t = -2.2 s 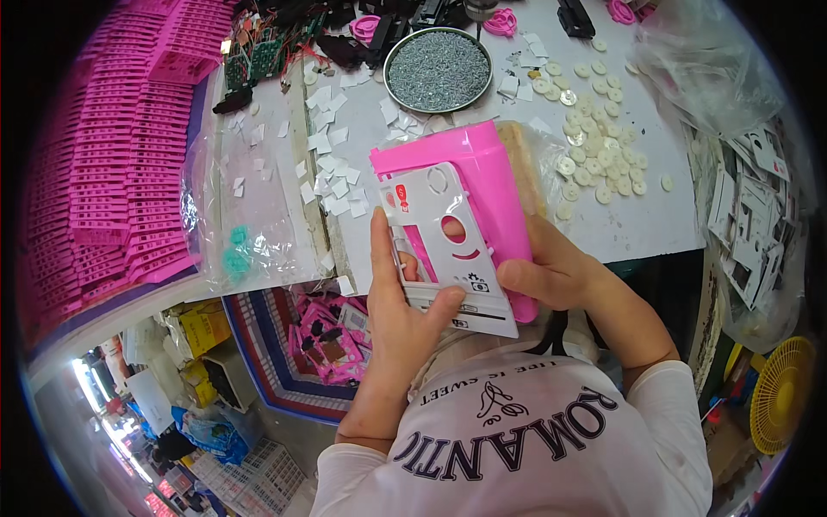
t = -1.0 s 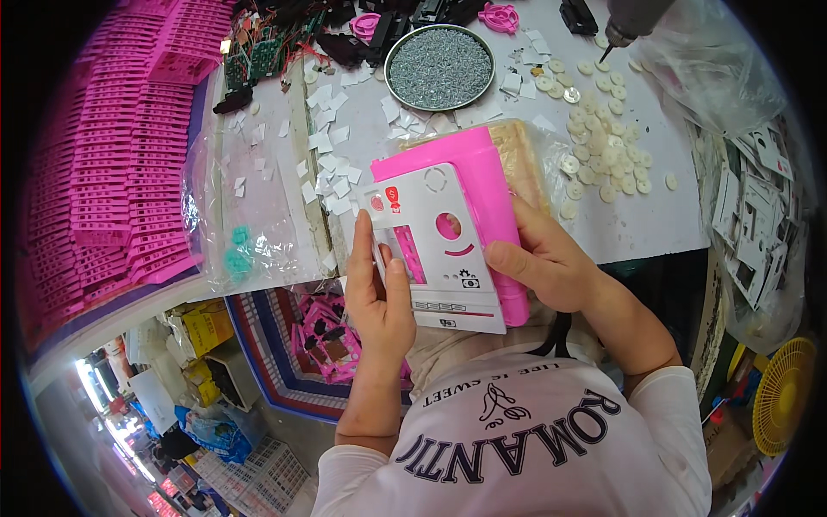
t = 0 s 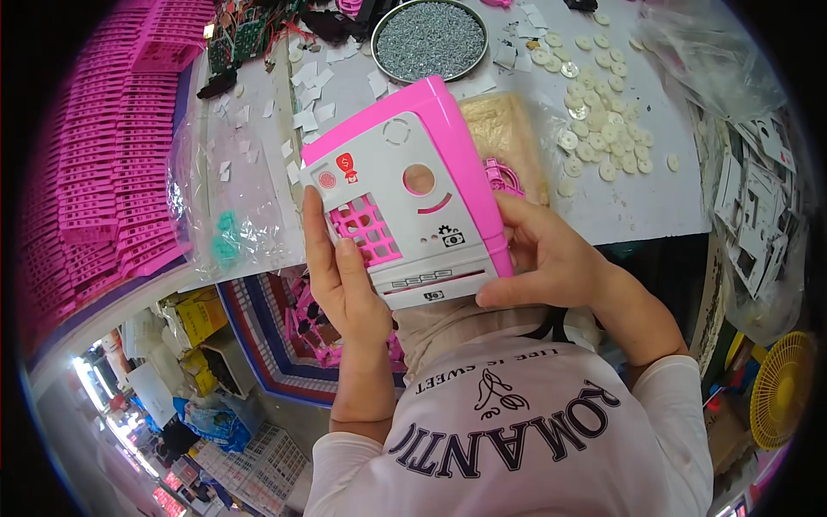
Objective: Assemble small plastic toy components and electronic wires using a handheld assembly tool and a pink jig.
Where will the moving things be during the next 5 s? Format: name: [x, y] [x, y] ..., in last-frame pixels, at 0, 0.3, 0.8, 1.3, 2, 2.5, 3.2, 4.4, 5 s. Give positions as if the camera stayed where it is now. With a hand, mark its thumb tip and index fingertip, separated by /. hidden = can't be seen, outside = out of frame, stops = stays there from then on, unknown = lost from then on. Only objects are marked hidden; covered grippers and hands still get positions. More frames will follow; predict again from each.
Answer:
pink plastic toy panel: [420, 181] [400, 192] [435, 186] [474, 174] [474, 191] [467, 176] [468, 173] [477, 174] [477, 174]
white printed faceplate: [403, 213] [391, 226] [431, 213] [456, 216] [462, 185] [455, 135] [451, 135] hidden hidden
small white plastic disc: hidden hidden hidden hidden hidden hidden [568, 120] [493, 188] [493, 188]
grey electric screwdriver: outside outside outside outside outside outside outside outside [537, 103]
left hand: [340, 239]/[304, 194] [299, 232]/[303, 188] [348, 231]/[376, 217] [366, 220]/[372, 193] [437, 272]/[445, 251] [469, 251]/[470, 196] [475, 230]/[483, 194] [426, 54]/[416, 50] [486, 221]/[485, 213]
right hand: [478, 290]/[445, 212] [478, 290]/[449, 214] [507, 253]/[492, 217] [549, 177]/[540, 134] [548, 245]/[532, 211] [526, 248]/[517, 214] [576, 128]/[578, 124] [524, 153]/[533, 133] [557, 149]/[481, 12]

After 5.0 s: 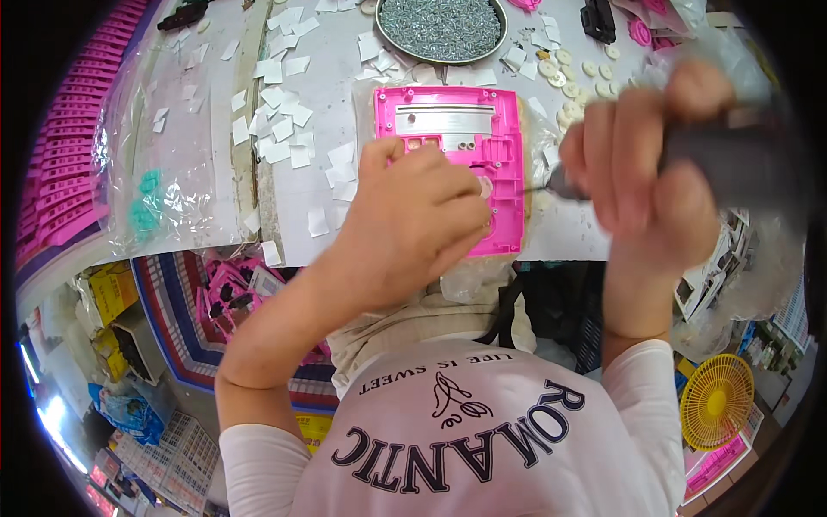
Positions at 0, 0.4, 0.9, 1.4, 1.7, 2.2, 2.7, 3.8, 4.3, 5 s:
grey electric screwdriver: [704, 168] [712, 281] [692, 209] [648, 201] [735, 143] [704, 92] hidden hidden hidden hidden
clear plastic bag: [158, 162] [158, 162] [158, 162] [158, 162] [158, 162] [156, 137] [173, 143] [147, 141] [114, 384] [245, 462]
small bunch of teal keypads: [146, 204] [146, 204] [146, 204] [146, 204] [146, 204] [146, 204] [146, 204] [161, 160] hidden [295, 63]
left hand: [474, 224]/[478, 215] [480, 237]/[487, 229] [476, 217]/[480, 191] [479, 214]/[475, 187] [201, 72]/[199, 69] [152, 130]/[149, 121] [128, 221]/[131, 242] [106, 197]/[95, 199] [113, 436]/[104, 430] [285, 460]/[283, 461]
right hand: [695, 213]/[668, 43] [667, 340]/[695, 219] [556, 194]/[573, 138] [506, 198]/[536, 152] [725, 157]/[700, 62] [669, 67]/[654, 15] [653, 142]/[691, 71] [186, 158]/[160, 160] unknown

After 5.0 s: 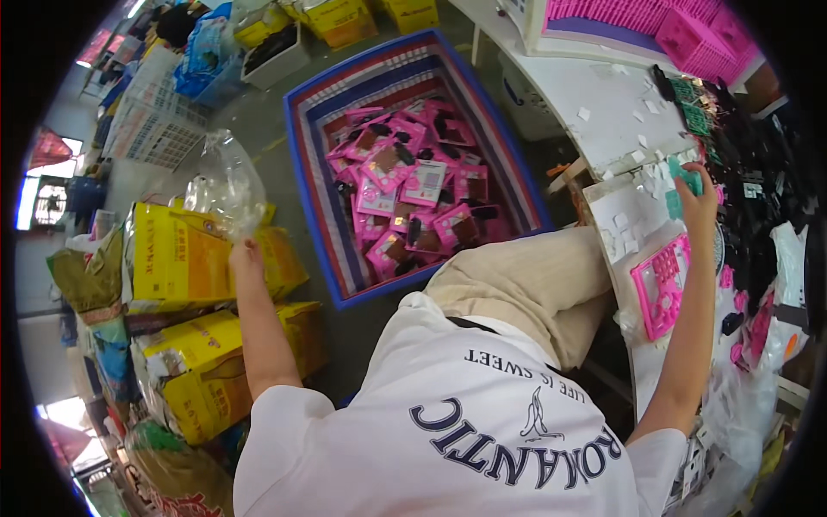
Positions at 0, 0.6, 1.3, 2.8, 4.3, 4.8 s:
clear plastic bag: [226, 187] [495, 89] hidden hidden hidden hidden
small bunch of teal keypads: [682, 187] [710, 214] [709, 214] [729, 255] [646, 122] [646, 122]
white paper scraps: [627, 220] [627, 220] [627, 220] [632, 198] [632, 232] [633, 221]
left hand: [243, 236]/[239, 234] [502, 103]/[503, 93] [507, 97]/[501, 93] [645, 195]/[665, 167] [581, 216]/[592, 202] [564, 218]/[568, 216]
right hand: [681, 180]/[685, 171] [708, 220]/[714, 212] [701, 221]/[708, 210] [723, 251]/[729, 244] [670, 202]/[683, 185] [609, 212]/[645, 188]

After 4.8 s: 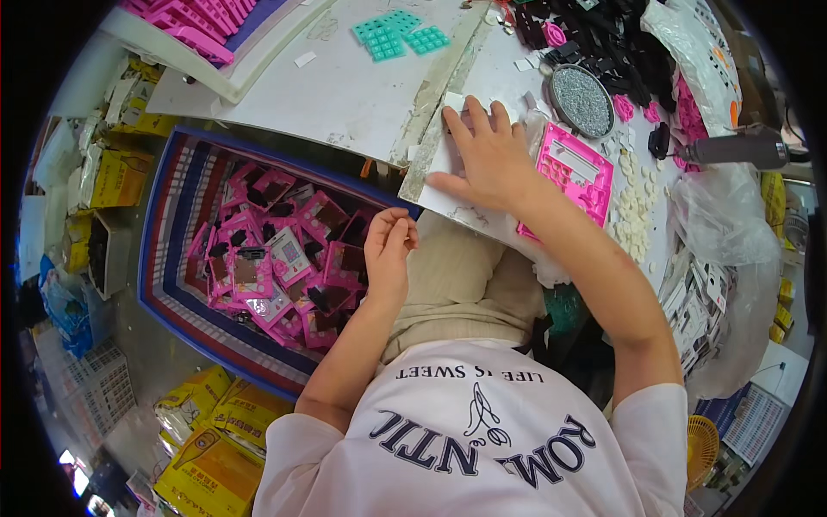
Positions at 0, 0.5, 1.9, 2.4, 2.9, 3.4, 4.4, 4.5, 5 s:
white paper scraps: [472, 136] [464, 141] hidden hidden [308, 178] [300, 190] hidden hidden hidden
left hand: [402, 221]/[405, 213] [404, 191]/[413, 190] [443, 212]/[467, 213] [345, 226]/[362, 219] [299, 183]/[310, 176] [303, 198]/[314, 194] [300, 89]/[301, 93] [298, 91]/[300, 95] [277, 151]/[281, 155]
right hand: [438, 173]/[455, 109] [439, 131]/[474, 104] [431, 250]/[431, 235] [335, 273]/[333, 244] [269, 228]/[248, 184] [270, 242]/[263, 180] [424, 268]/[400, 229] [444, 283]/[427, 243] [504, 414]/[503, 416]

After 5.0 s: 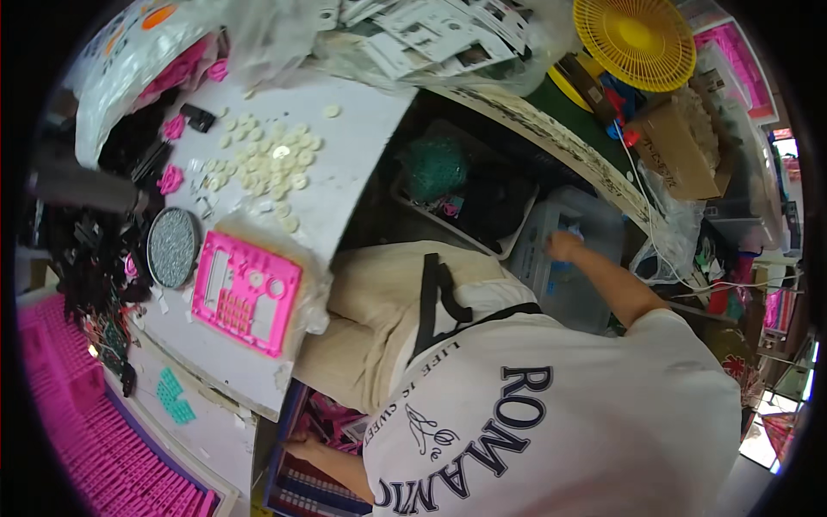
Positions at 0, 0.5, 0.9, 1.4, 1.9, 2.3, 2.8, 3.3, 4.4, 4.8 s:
small bunch of teal keypads: [173, 397] [173, 397] [173, 397] [173, 397] [170, 370] [214, 344] [216, 358] stops
full bag of teal keypads: [434, 168] [434, 168] [438, 180] [450, 173] [497, 187] [457, 110] [159, 450] [203, 452] [160, 490] [155, 487]
left hand: [277, 436]/[281, 431] [287, 463]/[292, 457] [364, 498]/[366, 493] [221, 433]/[210, 443] [174, 360]/[169, 369] [224, 336]/[180, 349] [193, 488]/[184, 467] [222, 483]/[235, 484] [122, 467]/[119, 457] [113, 460]/[113, 453]
right hand: [544, 248]/[549, 246] [424, 207]/[428, 206] [405, 209]/[403, 202] [455, 158]/[453, 155] [546, 154]/[543, 141] outside [85, 370]/[91, 377] [154, 366]/[161, 360] [105, 450]/[108, 455] [79, 445]/[87, 446]

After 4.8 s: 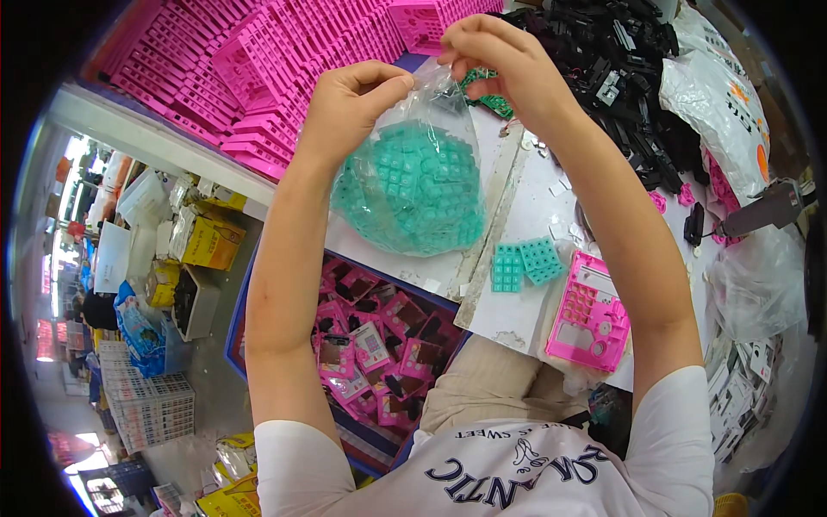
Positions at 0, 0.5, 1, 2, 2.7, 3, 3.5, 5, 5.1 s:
full bag of teal keypads: [413, 181] [412, 184] [409, 187] [402, 179] [394, 177] [390, 179] [417, 180] [433, 161] [434, 164]
left hand: [408, 84]/[411, 84] [403, 80]/[407, 82] [433, 102]/[423, 97] [389, 64]/[394, 79] [366, 93]/[368, 95] [365, 98]/[364, 99] [430, 157]/[429, 119] [416, 175]/[395, 178] [413, 170]/[397, 176]
right hand: [452, 34]/[443, 48] [452, 83]/[437, 78] [437, 91]/[436, 102] [467, 131]/[477, 126] [512, 207]/[517, 203] [502, 181]/[500, 164] [452, 134]/[437, 123] [438, 211]/[443, 203] [439, 220]/[443, 212]

